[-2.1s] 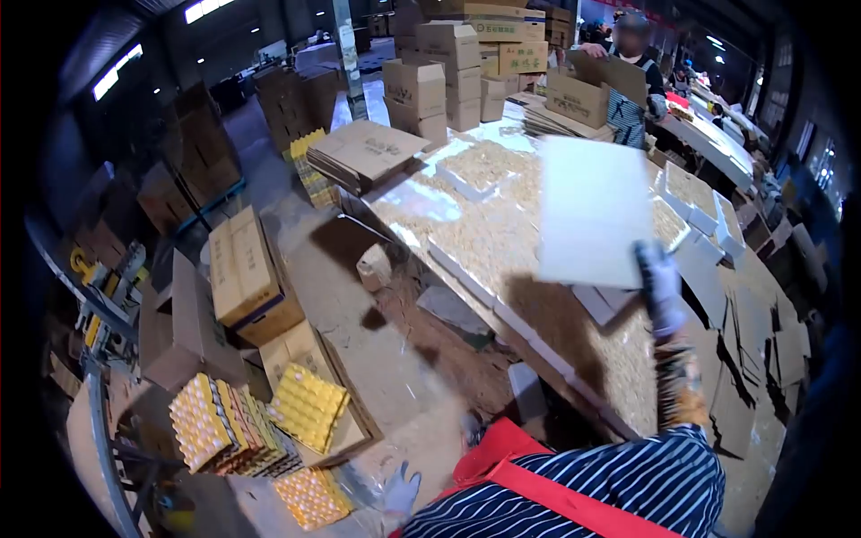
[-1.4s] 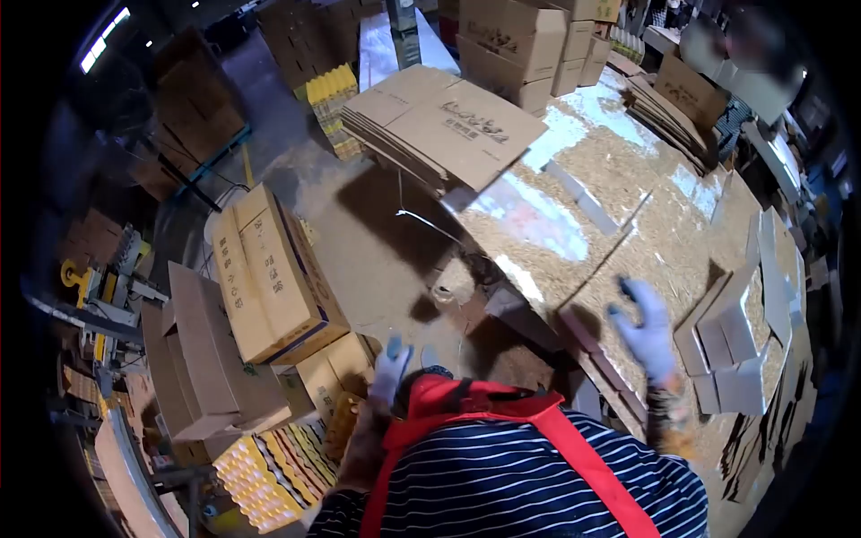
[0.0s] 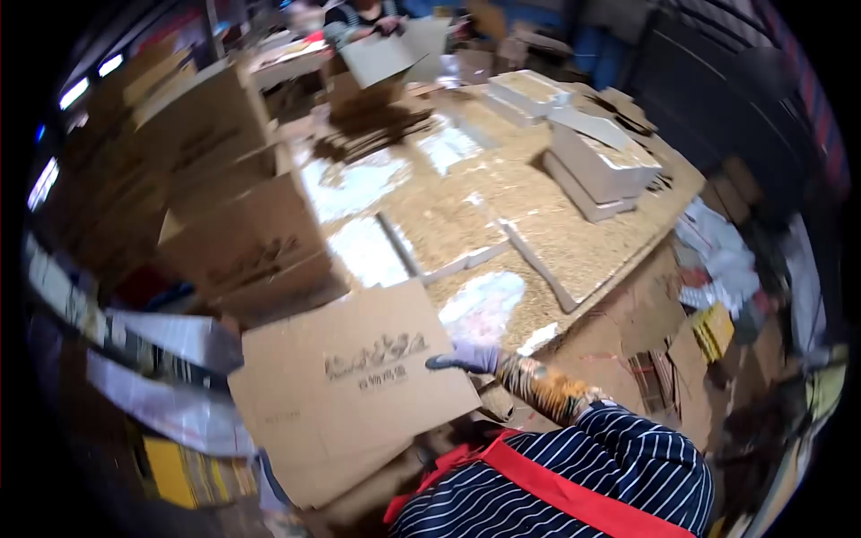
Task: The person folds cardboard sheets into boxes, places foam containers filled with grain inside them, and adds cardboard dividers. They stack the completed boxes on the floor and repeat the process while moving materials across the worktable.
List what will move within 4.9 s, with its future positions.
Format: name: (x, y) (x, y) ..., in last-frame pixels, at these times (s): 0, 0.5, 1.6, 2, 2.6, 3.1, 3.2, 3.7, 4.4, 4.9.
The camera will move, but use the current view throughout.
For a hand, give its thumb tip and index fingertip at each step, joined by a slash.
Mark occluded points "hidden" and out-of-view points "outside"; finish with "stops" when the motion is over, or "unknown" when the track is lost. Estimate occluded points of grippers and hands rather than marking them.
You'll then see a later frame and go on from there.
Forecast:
printed cardboard box: (357, 383) (432, 345) (408, 315) (379, 310) (372, 333) (352, 337) (357, 352) (389, 298) (411, 349) (365, 375)
foam tray filled with grain: (441, 235) (441, 235) (441, 235) (441, 235) (441, 235) (441, 235) (441, 221) (386, 245) (339, 260) (375, 302)
left hand: (260, 467)/(277, 458) (359, 399)/(328, 374) (262, 307)/(261, 290) (262, 306)/(242, 266) (271, 355)/(263, 338) (252, 366)/(231, 328) (261, 383)/(233, 350) (287, 325)/(263, 300) (286, 347)/(269, 318) (281, 310)/(274, 286)
right hand: (433, 360)/(430, 355) (461, 377)/(457, 314) (529, 375)/(494, 334) (469, 285)/(451, 200) (483, 290)/(465, 262) (466, 279)/(452, 260) (431, 240)/(432, 219) (379, 246)/(379, 206) (431, 259)/(340, 190) (467, 315)/(386, 297)

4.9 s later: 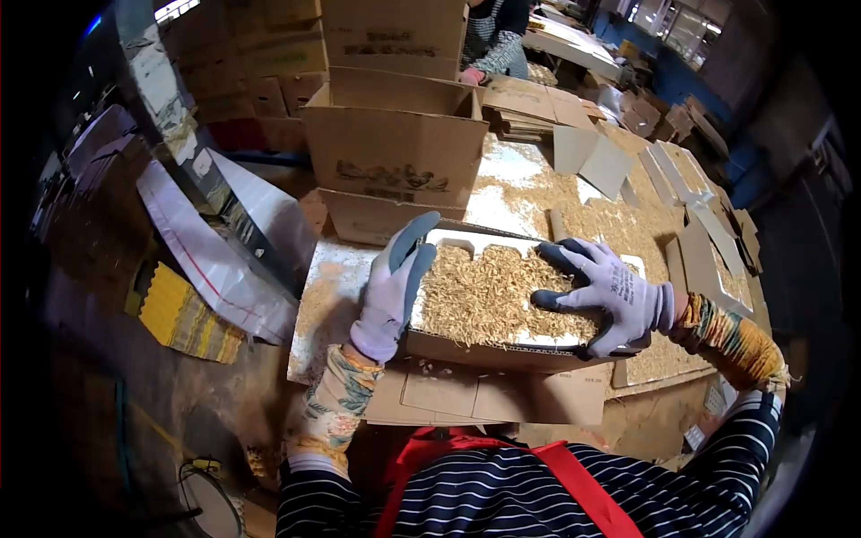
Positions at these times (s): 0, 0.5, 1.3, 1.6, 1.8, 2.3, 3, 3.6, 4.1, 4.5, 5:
grey cardboard divider sheet: (718, 238) (718, 238) (718, 238) (718, 238) (718, 238) (718, 238) (666, 194) (522, 307) (536, 324) (542, 316) (624, 223)
printed cardboard box: (457, 350) (716, 264) (645, 267) (569, 335) (609, 345) (631, 313) (675, 321) (565, 331) (614, 351) (620, 349) (615, 200)
foam tray filled with grain: (511, 292) (557, 311) (537, 314) hidden hidden hidden hidden hidden hidden hidden hidden
foam tray filled with grain: (599, 229) (599, 229) (608, 196) (617, 249) (575, 277) (627, 309) (575, 317) (462, 313) hidden hidden hidden
left hand: (428, 250)/(429, 221) (504, 341)/(512, 290) (441, 286)/(424, 251) (380, 313)/(373, 285) (408, 311)/(401, 270) (437, 269)/(439, 231) (553, 339)/(536, 275) (557, 357)/(526, 324) (444, 314)/(438, 289) (447, 311)/(442, 298) (500, 157)/(502, 146)
right hand: (591, 355)/(544, 301) (615, 234)/(594, 220) (602, 219)/(601, 174) (632, 278)/(585, 187) (593, 331)/(557, 251) (680, 227)/(688, 194) (747, 251)/(746, 233) (573, 298)/(559, 283) (599, 361)/(572, 320) (596, 372)/(598, 336) (638, 297)/(664, 263)

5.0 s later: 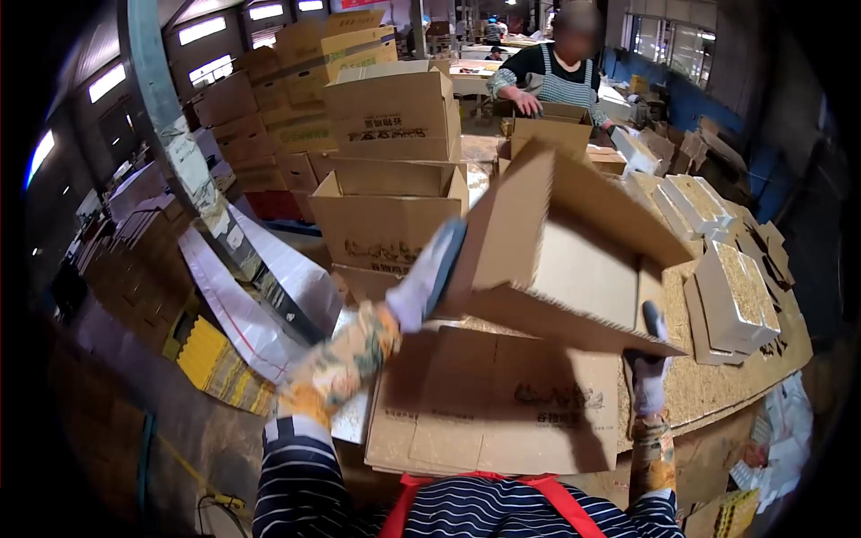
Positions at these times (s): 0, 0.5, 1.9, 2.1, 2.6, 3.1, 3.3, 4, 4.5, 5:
printed cardboard box: (565, 256) (472, 143) (388, 150) (381, 145) (382, 135) stops
printed cardboard box: (495, 401) (495, 401) (495, 401) (495, 401) (495, 401) (487, 399) (507, 411) (539, 408) (552, 360) (553, 374)
printed cardboard box: (390, 218) (390, 218) (379, 235) (378, 231) (382, 213) (389, 210) stops
printed cardboard box: (370, 282) (370, 282) (389, 284) (385, 281) (384, 267) (398, 261) stops
left hand: (455, 233)/(465, 221) (329, 120)/(346, 114) (320, 238)/(307, 226) (316, 230)/(306, 222) (309, 210)/(313, 204) (369, 343)/(373, 341) (413, 373)/(417, 372) (517, 490)/(538, 463) (516, 330)/(515, 306) (549, 384)/(540, 335)
right hand: (619, 346)/(646, 307) (545, 219)/(552, 207) (452, 267)/(476, 221) (423, 284)/(459, 251) (423, 268)/(453, 238) (490, 393)/(499, 336) (542, 458)/(540, 402) (593, 474)/(590, 439) (644, 389)/(665, 350) (673, 380)/(663, 348)

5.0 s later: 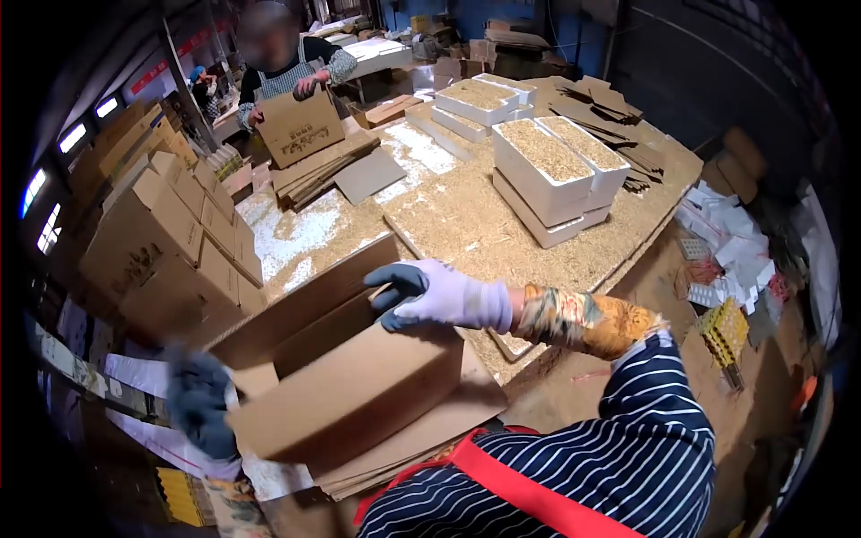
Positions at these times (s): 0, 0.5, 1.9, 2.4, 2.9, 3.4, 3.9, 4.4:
printed cardboard box: (343, 363) (341, 374) (341, 375) (351, 370) (362, 407) (346, 360) (385, 365) (364, 375)
foam tray filled with grain: (491, 289) (491, 289) (492, 302) (323, 239) (287, 365) (361, 364) (401, 353) (393, 376)
foam tray filled with grain: (552, 269) (552, 269) (552, 269) (552, 269) (552, 269) (552, 269) (535, 273) (513, 264)
left hand: (252, 401)/(222, 366) (248, 373)/(243, 346) (241, 368)/(240, 346) (246, 365)/(243, 344) (228, 368)/(239, 357) (303, 377)/(294, 334) (379, 406)/(395, 346) (375, 386)/(383, 355)
right hand: (394, 335)/(364, 305) (377, 389)/(345, 313) (486, 329)/(498, 284) (360, 297)/(304, 187) (348, 395)/(262, 367) (374, 410)/(327, 379) (516, 314)/(527, 292) (521, 297)/(520, 240)

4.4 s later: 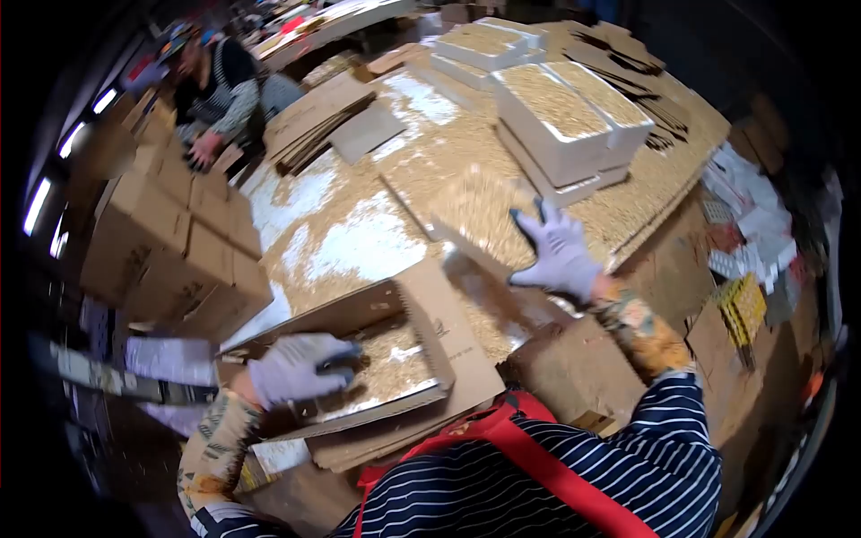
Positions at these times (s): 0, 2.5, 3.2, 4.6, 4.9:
printed cardboard box: (343, 363) (408, 283) (343, 366) (245, 431) (245, 431)
foam tray filled with grain: (504, 242) hidden (344, 373) stops
grey cardboard divider sheet: hidden (627, 76) (470, 236) (222, 376) (316, 433)
spare grey cardboard dividers: hidden (627, 95) (498, 290) hidden (495, 225)
left hand: (344, 385)/(353, 350) (375, 331)/(341, 275) (240, 380)/(208, 352) (213, 427)/(170, 398) (228, 391)/(220, 379)
right hand: (515, 279)/(516, 211) (642, 95)/(639, 73) (528, 228)/(545, 174) (325, 368)/(287, 352) (314, 361)/(241, 274)

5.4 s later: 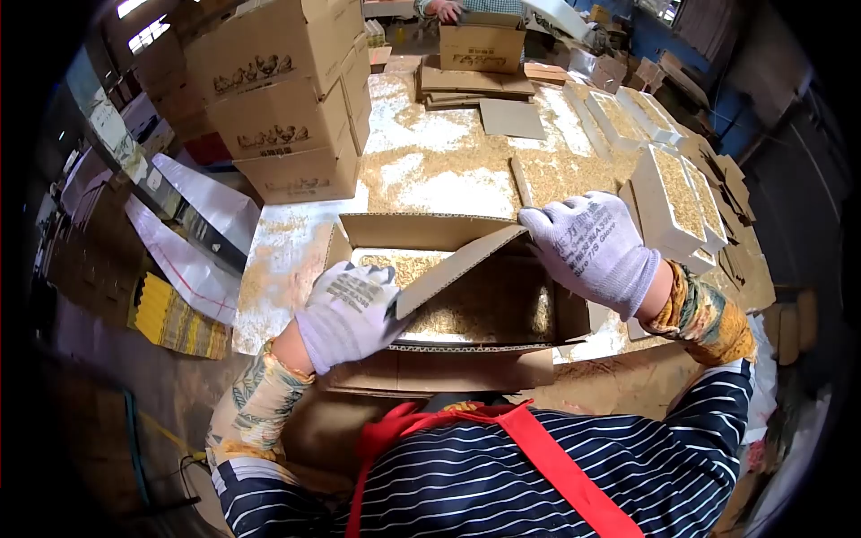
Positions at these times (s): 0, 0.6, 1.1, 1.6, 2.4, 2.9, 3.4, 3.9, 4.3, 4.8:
printed cardboard box: (457, 289) (457, 289) (457, 289) (450, 311) (471, 238) outside outside outside outside outside
printed cardboard box: (437, 370) (437, 370) (437, 370) (437, 370) (437, 370) (437, 370) (437, 370) (437, 370) (437, 370) (442, 325)
grey cardboard divider sheet: (464, 269) (435, 268) (416, 254) (432, 308) (468, 231) hidden hidden hidden hidden hidden
left hand: (399, 321)/(399, 289) (417, 342)/(404, 286) (419, 339)/(395, 300) (355, 311)/(348, 278) (362, 246)/(375, 241) outside (194, 64)/(194, 57) (200, 66)/(196, 62) (187, 77)/(184, 71) (411, 414)/(423, 351)
right hand: (539, 238)/(541, 231) (518, 248)/(515, 234) (465, 254)/(470, 247) (473, 352)/(453, 308) (548, 307)/(563, 248) outside outside outside (317, 152)/(328, 110) (483, 391)/(468, 367)

